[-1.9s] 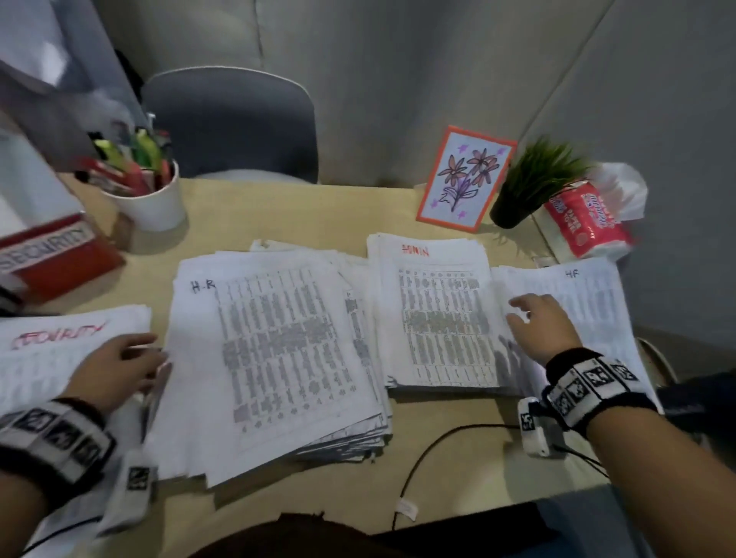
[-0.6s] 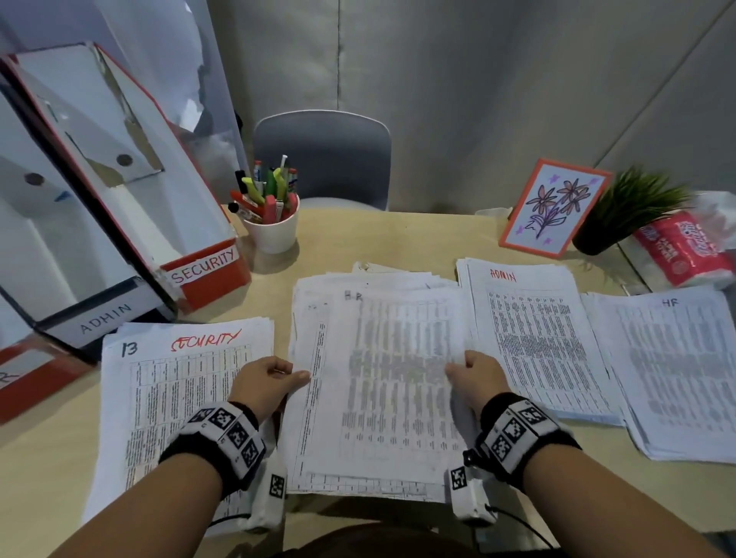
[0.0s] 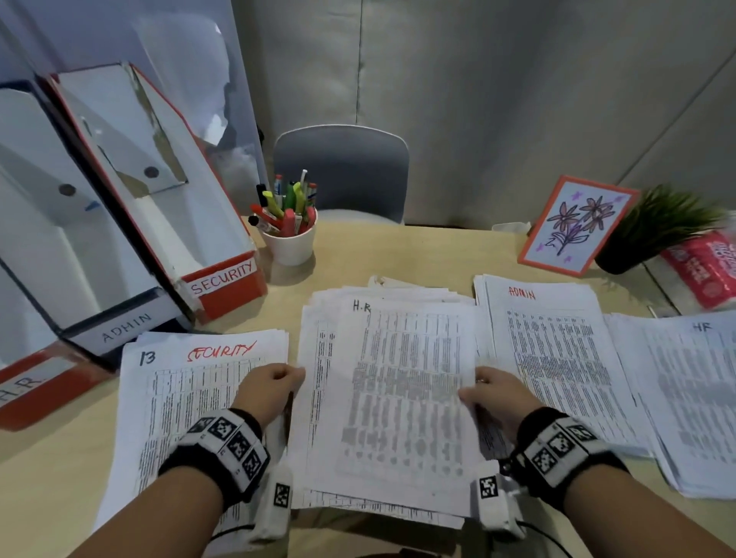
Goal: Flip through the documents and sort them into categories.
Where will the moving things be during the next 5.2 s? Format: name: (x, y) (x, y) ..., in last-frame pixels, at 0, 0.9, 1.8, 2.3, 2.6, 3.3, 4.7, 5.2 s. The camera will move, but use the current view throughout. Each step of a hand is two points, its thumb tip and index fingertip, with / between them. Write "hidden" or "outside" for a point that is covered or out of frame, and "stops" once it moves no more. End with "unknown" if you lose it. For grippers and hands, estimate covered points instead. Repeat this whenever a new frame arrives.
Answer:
printed sheets marked H.R in black: (403, 400) (384, 451) (394, 452) (388, 440) (386, 427) (379, 298) hidden hidden
left hand: (301, 370)/(292, 394) (315, 420)/(322, 420) (309, 394)/(301, 384) (307, 408)/(298, 418) (287, 435)/(311, 413) (304, 320)/(313, 293) unknown
right hand: (457, 396)/(461, 391) (442, 418)/(434, 398) (452, 417)/(456, 417) (442, 415)/(439, 392) (428, 396)/(439, 402) (446, 321)/(449, 292) unknown

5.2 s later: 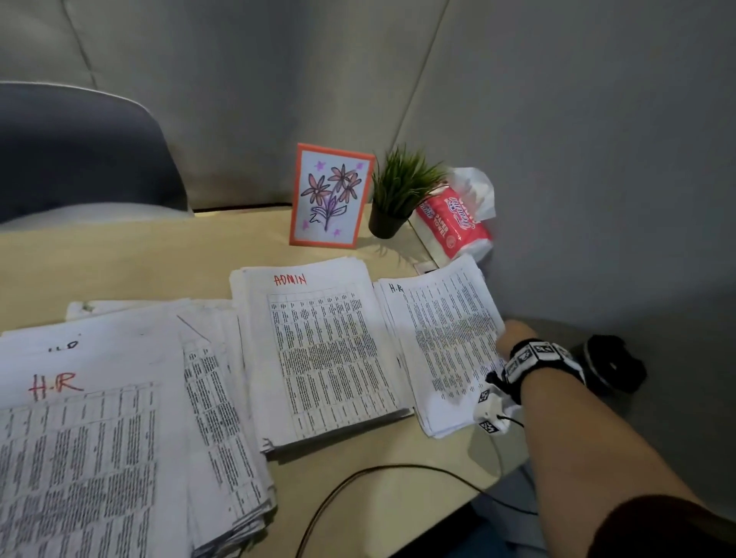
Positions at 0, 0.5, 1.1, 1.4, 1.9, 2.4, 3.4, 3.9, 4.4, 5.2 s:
printed sheets marked H.R in red: (78, 460) (78, 460) (78, 460) (71, 506) (220, 407) (118, 455) (84, 535) (99, 540) (100, 517) (107, 507)

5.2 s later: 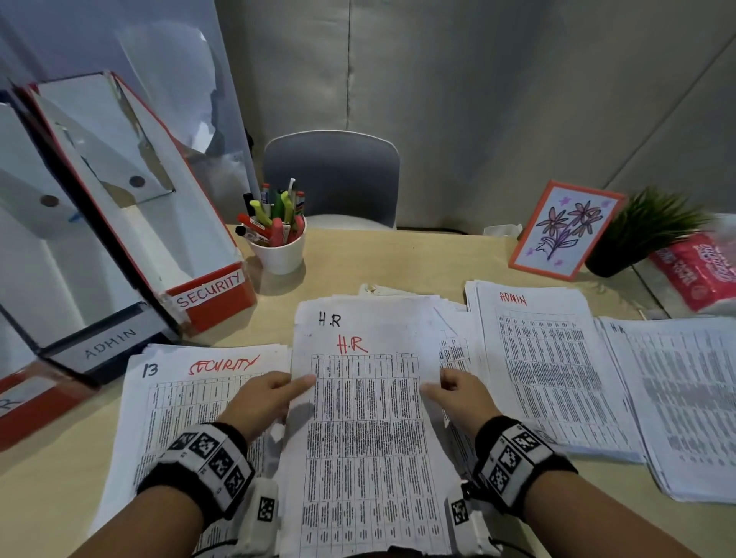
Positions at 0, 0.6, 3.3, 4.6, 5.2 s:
printed sheets marked H.R in red: (363, 437) (370, 406) (680, 402) stops
printed sheets marked SECURITY with red number at bottom: hidden hidden (378, 411) (446, 379) (426, 391)
left hand: (321, 372)/(310, 398) (324, 371)/(329, 359) unknown
right hand: (421, 385)/(444, 391) (420, 377)/(435, 354) unknown

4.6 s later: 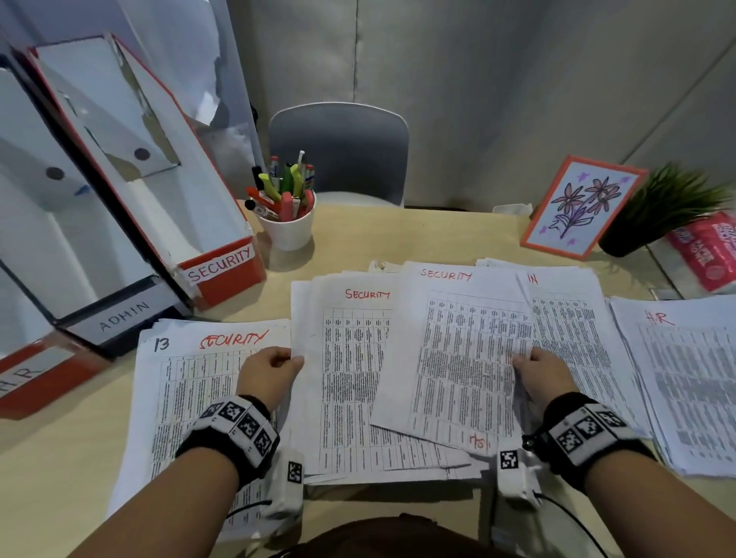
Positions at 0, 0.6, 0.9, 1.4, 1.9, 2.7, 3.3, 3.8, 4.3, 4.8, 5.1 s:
printed sheets marked SECURITY with red number at bottom: (454, 357) (434, 368) (402, 375) (465, 344) (468, 356) (382, 383) (389, 414) (393, 432) (396, 440) (402, 418) (401, 391)
left hand: (299, 357)/(298, 359) (314, 359)/(308, 368) (310, 361)/(306, 374) (316, 352)/(300, 373) (339, 365)/(307, 375) (332, 351)/(319, 360) (341, 392)/(341, 383) (306, 361)/(310, 351) (339, 354)/(320, 351) (325, 371)/(340, 365) (322, 388)/(342, 363)
right hand: (516, 357)/(513, 367) (493, 361)/(486, 365) (461, 373)/(456, 370) (516, 367)/(506, 362) (522, 378)/(527, 381) (446, 365)/(441, 362) (432, 374)/(438, 339) (449, 385)/(451, 385) (442, 401)/(448, 396) (458, 359)/(449, 354) (446, 362)/(449, 353)

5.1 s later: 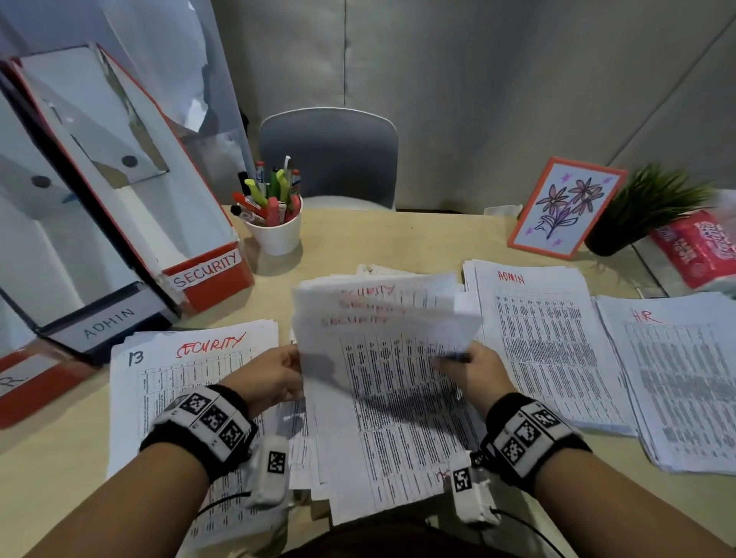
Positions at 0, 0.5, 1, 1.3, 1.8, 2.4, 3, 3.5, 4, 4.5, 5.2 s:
printed sheets marked SECURITY with red number at bottom: (389, 394) (390, 299) (387, 310) (376, 298) (252, 390) (215, 427) (187, 412) stops
printed sheets marked SECURITY: hidden (365, 434) (365, 434) (365, 434) (365, 434) (365, 434) (365, 434) (348, 384) (389, 366) (426, 359) (355, 399)
left hand: (308, 391)/(328, 366) (325, 299)/(328, 294) (324, 326)/(325, 308) (303, 327)/(302, 318) (156, 403)/(168, 404) (114, 447)/(108, 440) (280, 373)/(285, 361) (310, 388)/(296, 377) (305, 371)/(295, 373) (287, 375)/(291, 360) (315, 383)/(306, 379)
right hand: (432, 363)/(434, 354) (450, 300)/(455, 297) (441, 326)/(441, 295) (439, 326)/(437, 324) (306, 381)/(324, 384) (263, 411)/(279, 396) (442, 365)/(439, 370) (419, 373)/(438, 371) (461, 361)/(463, 373) (491, 364)/(490, 375) (423, 388)/(418, 378)

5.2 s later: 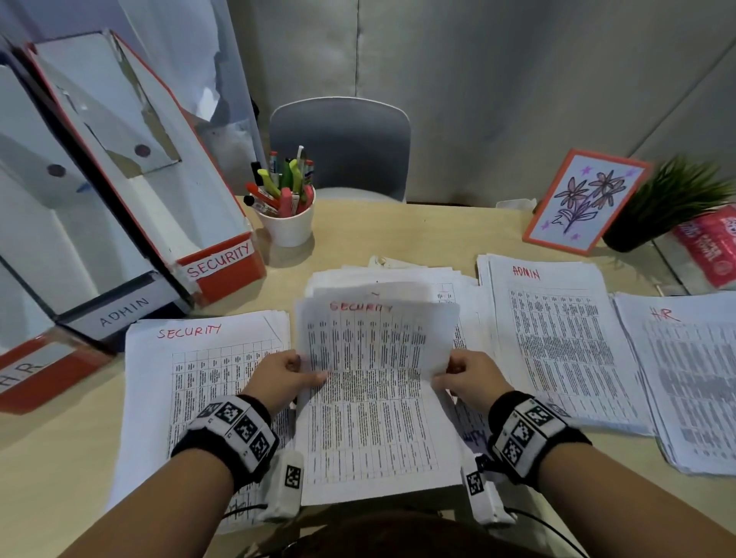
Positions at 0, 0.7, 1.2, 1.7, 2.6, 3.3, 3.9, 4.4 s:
printed sheets marked SECURITY: (375, 394) (392, 419) (395, 417) (393, 413) (384, 392) (391, 299) (317, 317) (171, 425)
left hand: (327, 375)/(318, 372) (289, 383)/(314, 363) (321, 372)/(309, 355) (315, 374)/(322, 381) (326, 356)/(320, 360) (321, 332)/(324, 313) (260, 331)/(264, 320) (122, 419)/(136, 429)
right hand: (436, 382)/(431, 373) (451, 386)/(448, 382) (457, 376)/(455, 366) (440, 389)/(449, 384) (446, 350)/(455, 362) (448, 340)/(452, 354) (403, 328)/(408, 345) (277, 400)/(287, 418)

